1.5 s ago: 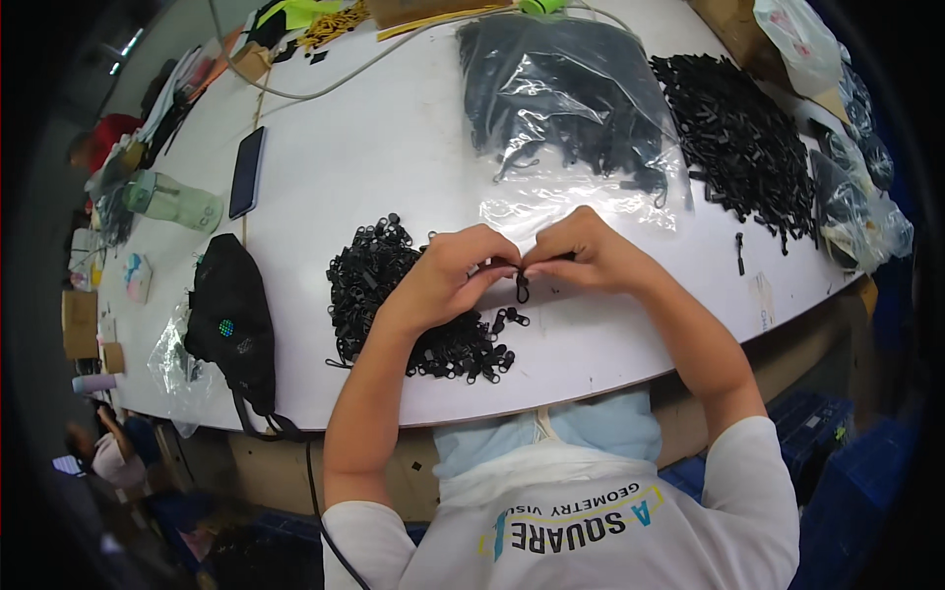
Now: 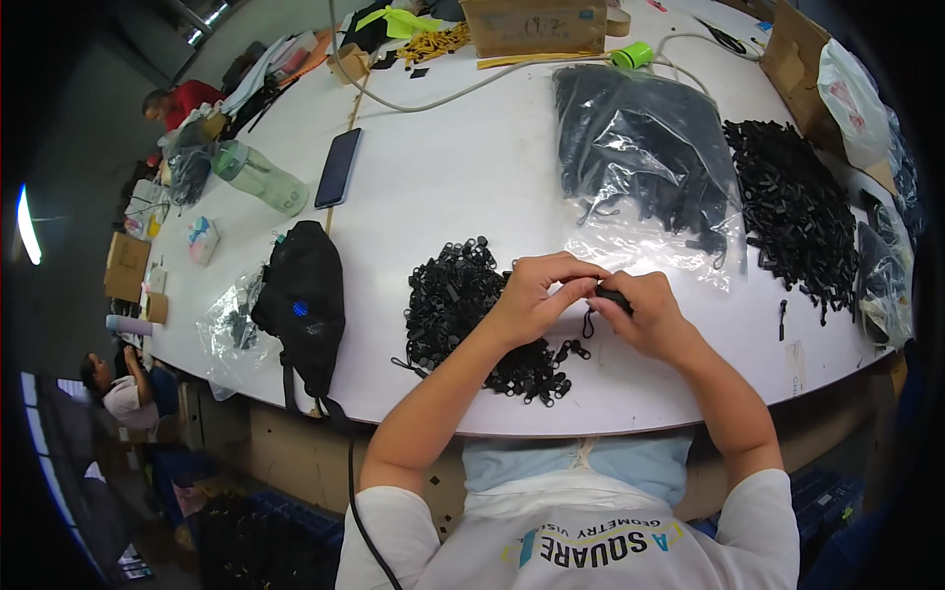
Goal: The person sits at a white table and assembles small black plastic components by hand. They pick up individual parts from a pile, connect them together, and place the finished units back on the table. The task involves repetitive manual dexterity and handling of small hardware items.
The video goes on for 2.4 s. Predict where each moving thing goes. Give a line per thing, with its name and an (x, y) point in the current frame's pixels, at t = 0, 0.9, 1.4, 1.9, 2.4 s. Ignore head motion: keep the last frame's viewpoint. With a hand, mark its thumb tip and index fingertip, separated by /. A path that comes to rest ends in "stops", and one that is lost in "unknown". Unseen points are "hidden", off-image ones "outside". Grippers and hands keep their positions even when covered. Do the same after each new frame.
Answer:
left hand: (587, 281)/(599, 269) (570, 287)/(582, 279) (576, 280)/(588, 268) (603, 311)/(598, 296) (583, 294)/(580, 293)

